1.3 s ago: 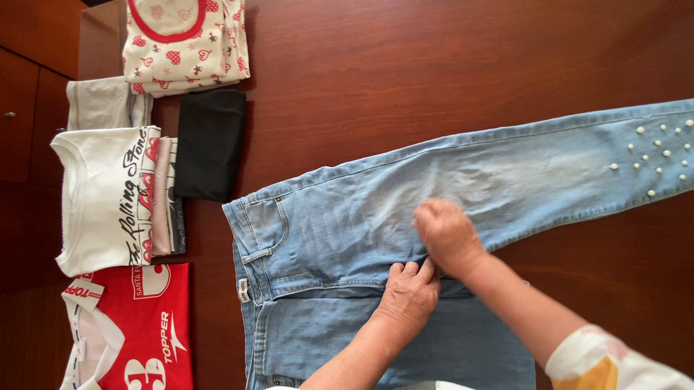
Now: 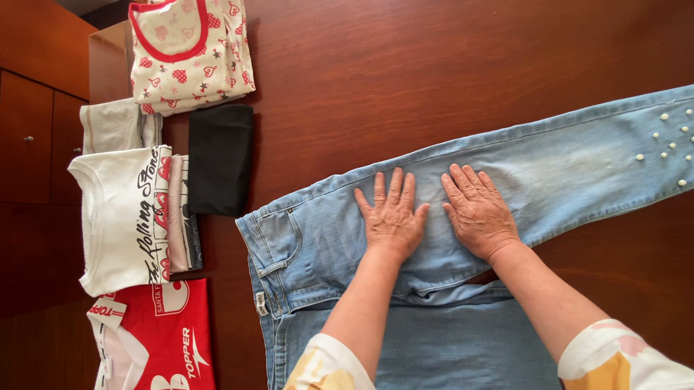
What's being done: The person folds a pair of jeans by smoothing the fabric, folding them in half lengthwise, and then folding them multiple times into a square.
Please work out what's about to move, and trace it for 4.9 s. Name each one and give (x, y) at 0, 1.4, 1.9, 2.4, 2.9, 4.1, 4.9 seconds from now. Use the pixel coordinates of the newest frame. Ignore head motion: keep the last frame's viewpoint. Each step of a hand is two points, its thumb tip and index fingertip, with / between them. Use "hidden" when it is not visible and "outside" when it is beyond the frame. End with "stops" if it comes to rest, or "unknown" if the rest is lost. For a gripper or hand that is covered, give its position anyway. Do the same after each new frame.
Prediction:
left hand: (427, 207)/(409, 177) (418, 280)/(411, 257) (396, 295)/(377, 264) (454, 317)/(426, 269) (518, 322)/(523, 304) (551, 347)/(548, 297) (406, 343)/(370, 316)
right hand: (443, 205)/(442, 177) (442, 332)/(458, 305) (481, 351)/(518, 338) (522, 343)/(564, 326) (516, 328)/(529, 297) (614, 337)/(657, 312) (514, 316)/(528, 279)

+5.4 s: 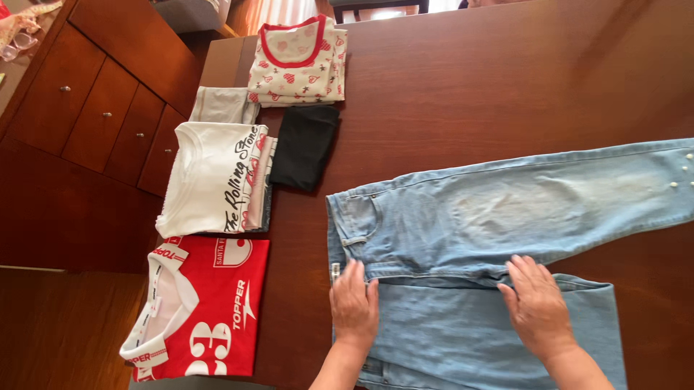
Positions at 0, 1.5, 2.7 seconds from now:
light blue jeans with pearls: (483, 247) (474, 250) (506, 238)
left hand: (375, 281)/(359, 264) (430, 184)/(427, 172) (492, 211)/(490, 188)
right hand: (502, 286)/(508, 265) (492, 230)/(499, 211) (500, 234)/(505, 210)

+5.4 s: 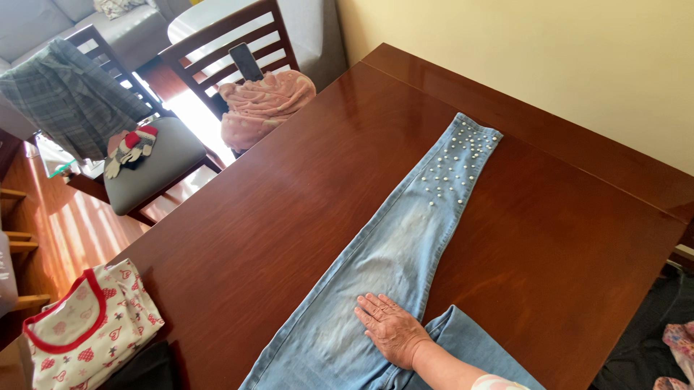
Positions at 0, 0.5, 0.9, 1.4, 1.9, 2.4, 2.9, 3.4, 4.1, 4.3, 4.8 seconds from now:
light blue jeans with pearls: (369, 330) (369, 330) (369, 330) (369, 330) (369, 330) (369, 330) (369, 330) (385, 323) stops
right hand: (366, 330)/(356, 309) (362, 328)/(352, 307) (362, 325)/(351, 305) (371, 270)/(378, 243) (389, 229)/(401, 207) (360, 305)/(346, 276) (381, 235)/(382, 214) (387, 211)/(384, 211) (378, 208)/(378, 196) (381, 235)/(386, 210) (400, 227)/(392, 211)

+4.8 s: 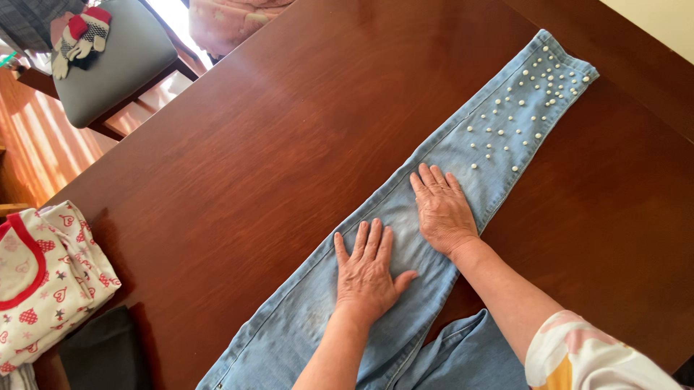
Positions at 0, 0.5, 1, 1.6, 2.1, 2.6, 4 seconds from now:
left hand: (418, 274)/(390, 230) (419, 264)/(398, 225) (337, 319)/(314, 283) (237, 382)/(210, 366) (378, 387)/(345, 355) (385, 306)/(367, 287) (246, 364)/(264, 334)
right hand: (420, 199)/(412, 176) (406, 204)/(412, 176) (400, 211)/(416, 173) (401, 223)/(411, 189) (431, 354)/(430, 318) (448, 231)/(442, 200) unknown

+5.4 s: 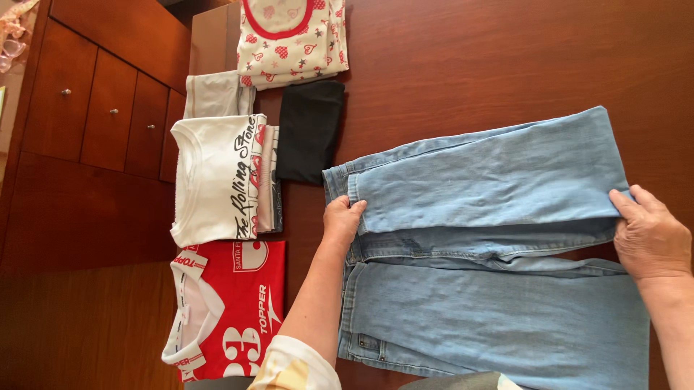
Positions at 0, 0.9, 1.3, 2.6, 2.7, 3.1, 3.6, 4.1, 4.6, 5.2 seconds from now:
light blue jeans with pearls: (483, 247) (480, 252) (480, 252) (480, 252) (480, 252) (476, 260) stops
left hand: (363, 203)/(356, 213) (437, 193)/(446, 176) (457, 201)/(444, 170) (393, 195)/(374, 172) (394, 195)/(374, 171) (449, 184)/(449, 159) (559, 192)/(556, 155) (470, 252)/(473, 235) (433, 224)/(425, 201) (386, 184)/(369, 152)
right hand: (629, 216)/(612, 193) (550, 201)/(530, 177) (462, 200)/(467, 165) (574, 173)/(603, 137) (604, 176)/(636, 142) (618, 243)/(618, 225) (638, 238)/(629, 234) (551, 296)/(550, 285) (486, 224)/(484, 199) (532, 165)/(525, 132)

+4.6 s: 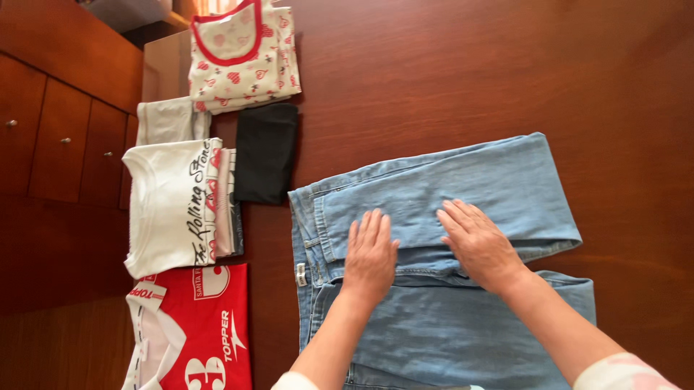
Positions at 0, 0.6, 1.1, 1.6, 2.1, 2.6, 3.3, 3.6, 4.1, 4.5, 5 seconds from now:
light blue jeans with pearls: (439, 269) (439, 269) (435, 265) (444, 274) (438, 319) (451, 326) (455, 320) (457, 320) (455, 315) (447, 314) (455, 314)
left hand: (396, 243)/(387, 221) (351, 205)/(332, 176) (324, 211)/(312, 208) (303, 256)/(296, 264) (343, 370)/(341, 355) (454, 266)/(473, 272) (463, 257)/(464, 255) (459, 257)/(449, 250) (444, 249)/(442, 239) (424, 250)/(426, 253) (282, 292)/(277, 312)
right hand: (444, 239)/(440, 216) (482, 179)/(473, 150) (534, 159)/(535, 158) (638, 216)/(641, 212) outside/(564, 371) (580, 298)/(593, 282) (567, 278)/(571, 272) (567, 276)/(572, 271) (567, 266)/(572, 262) (558, 256)/(571, 269) (495, 289)/(509, 265)

